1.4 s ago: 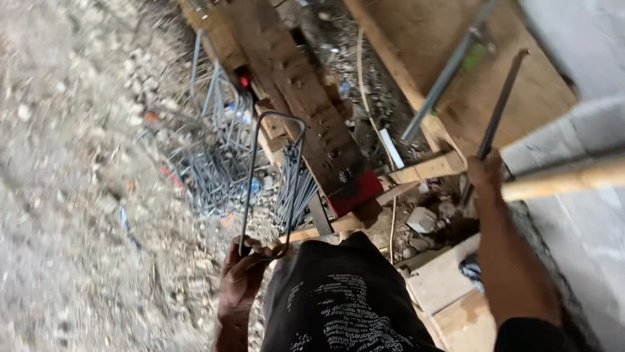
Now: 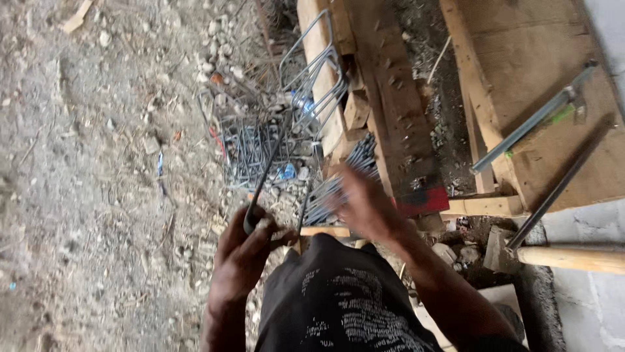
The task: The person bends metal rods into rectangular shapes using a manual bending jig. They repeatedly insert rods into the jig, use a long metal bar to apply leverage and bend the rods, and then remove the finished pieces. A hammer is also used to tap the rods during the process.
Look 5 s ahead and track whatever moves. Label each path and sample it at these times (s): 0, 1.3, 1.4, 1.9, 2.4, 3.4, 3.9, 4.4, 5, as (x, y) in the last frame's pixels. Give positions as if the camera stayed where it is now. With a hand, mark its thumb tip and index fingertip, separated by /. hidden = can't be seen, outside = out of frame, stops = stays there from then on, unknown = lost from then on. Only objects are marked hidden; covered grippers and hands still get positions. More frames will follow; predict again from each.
rectangular bent steel stirrup: (283, 171) (307, 48) (308, 50) (313, 55) (313, 55) hidden hidden hidden hidden
left hand: (266, 230)/(267, 212) (249, 267)/(250, 260) (250, 275)/(250, 268) (245, 262)/(245, 255) (262, 218)/(261, 213) (335, 196)/(335, 193) (343, 199)/(349, 187) (353, 207)/(356, 200) (335, 203)/(338, 194)
right hand: (324, 199)/(329, 159) (336, 18)/(332, 20) (334, 19)/(334, 15) (343, 48)/(349, 39) (470, 216)/(469, 209) (442, 207)/(442, 202) (441, 208)/(442, 203) (448, 212)/(448, 206) (446, 212)/(446, 205)

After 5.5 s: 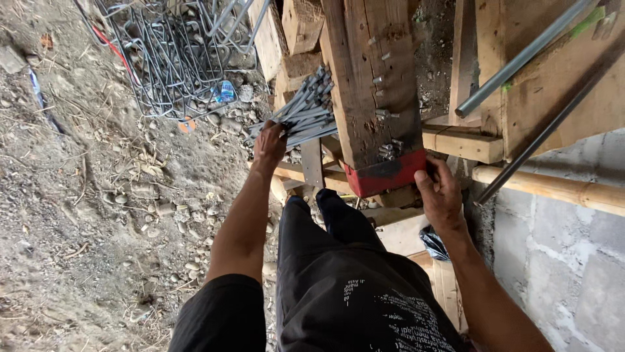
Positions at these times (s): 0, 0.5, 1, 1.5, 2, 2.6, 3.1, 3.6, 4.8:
thin gray steel rod: hidden hidden hidden hidden (285, 125) (243, 178) hidden hidden (397, 27)
left hand: (289, 136)/(289, 131) (271, 131)/(273, 130) (243, 141)/(246, 135) (298, 128)/(295, 120) (307, 129)/(306, 125) (245, 161)/(254, 159) unknown
right hand: (418, 171)/(421, 157) (416, 171)/(421, 156) (417, 170)/(418, 159) (419, 167)/(419, 157) (417, 166)/(419, 154) (418, 166)/(418, 152) (276, 276)/(280, 219) (332, 258)/(342, 262) (404, 140)/(404, 135)

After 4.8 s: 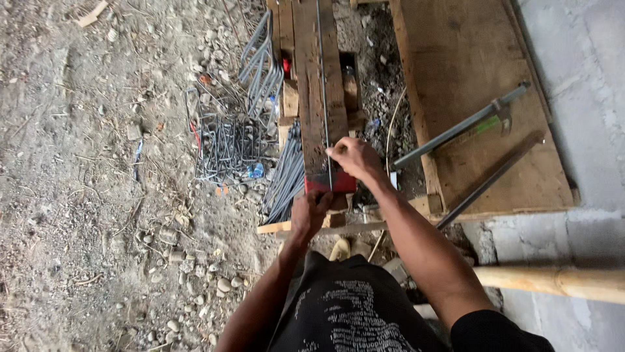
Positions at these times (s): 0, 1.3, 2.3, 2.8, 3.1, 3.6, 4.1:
long rusty bending bar: (491, 181) (504, 201) (437, 184) (433, 187) (433, 180) (433, 179) (430, 204)
thin gray steel rod: (324, 93) (322, 108) stops
left hand: (333, 195)/(328, 200) (332, 191)/(318, 185) (334, 188)/(322, 183) (328, 184)/(322, 184) stops
right hand: (330, 151)/(336, 155) (485, 207)/(493, 214) (450, 205)/(465, 210) (439, 197)/(452, 202) (432, 191)/(452, 194) (436, 191)/(453, 189) (425, 209)/(438, 209)

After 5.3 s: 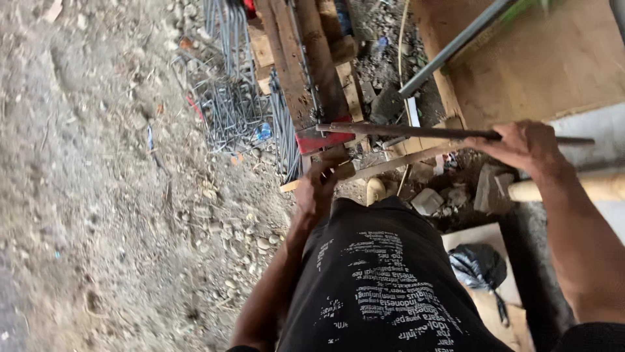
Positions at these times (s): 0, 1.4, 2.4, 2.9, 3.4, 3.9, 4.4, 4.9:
long rusty bending bar: (457, 134) (438, 144) (312, 235) (306, 238) (360, 237) (430, 187) (501, 93) (518, 74)
thin gray steel rod: (302, 49) (302, 49) (302, 49) (302, 49) outside outside outside outside
left hand: (335, 171)/(338, 171) (445, 123)/(441, 141) (330, 228)/(320, 231) (297, 238)/(321, 241) (305, 137)/(308, 121) (332, 135)/(317, 144) (319, 133)/(314, 152) (297, 168)/(305, 191)
right hand: (469, 143)/(483, 131) (471, 156)/(501, 160) (311, 270)/(317, 295) (302, 271)/(304, 285) (336, 265)/(332, 271) (415, 206)/(405, 223) (477, 119)/(483, 118) (422, 77)/(401, 85)

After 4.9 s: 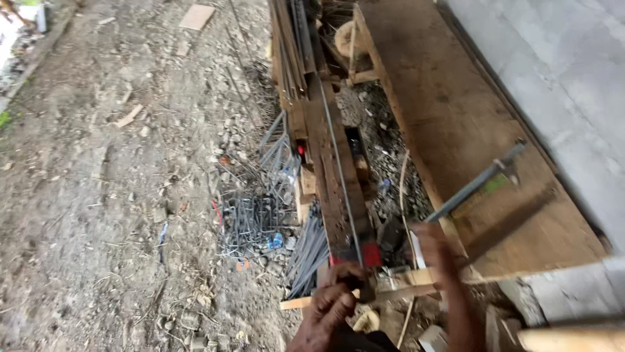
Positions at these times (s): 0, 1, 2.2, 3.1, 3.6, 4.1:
thin gray steel rod: (341, 176) (316, 189) (315, 194) (319, 188) (320, 169) (319, 166)
green-handled claw hammer: (490, 186) (490, 186) (490, 186) (489, 181) (368, 129) (362, 56)
left hand: (352, 292)/(352, 312) (317, 295)/(328, 295) (323, 305)/(333, 303) (320, 313)/(332, 316) (325, 280)/(330, 295) (327, 275)/(338, 282)
right hand: (426, 223)/(409, 227) (371, 235)/(369, 229) (496, 220)/(507, 214) (468, 212)/(474, 212) (383, 142)/(390, 149) (369, 78)/(369, 67)

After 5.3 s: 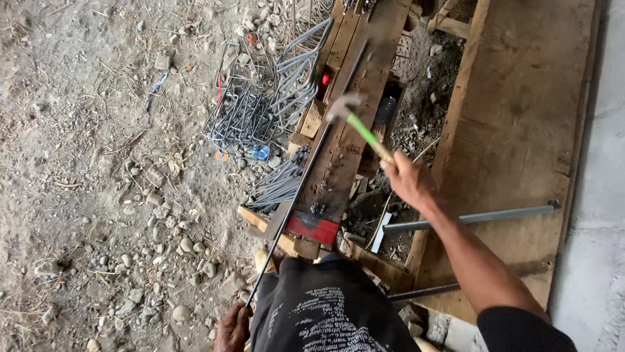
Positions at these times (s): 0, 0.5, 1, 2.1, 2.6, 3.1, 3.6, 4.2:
thin gray steel rod: (308, 174) (307, 181) (308, 188) (297, 211) (311, 174) (316, 172) (311, 174) (287, 215)
green-handled claw hammer: (365, 134) (374, 116) (379, 122) (415, 264) (383, 216) (374, 131) (375, 143) (437, 111)
left hand: (244, 308)/(251, 317) (250, 319)/(257, 324) (257, 319)/(260, 323) (273, 272)/(288, 278) (275, 263)/(286, 269) (280, 256)/(284, 268) (258, 282)/(265, 291) outside
right hand: (387, 160)/(394, 167) (390, 154)/(394, 159) (392, 155)/(394, 161) (398, 286)/(395, 299) (387, 245)/(389, 261) (382, 165)/(388, 167) (383, 176)/(388, 184) (416, 155)/(417, 156)

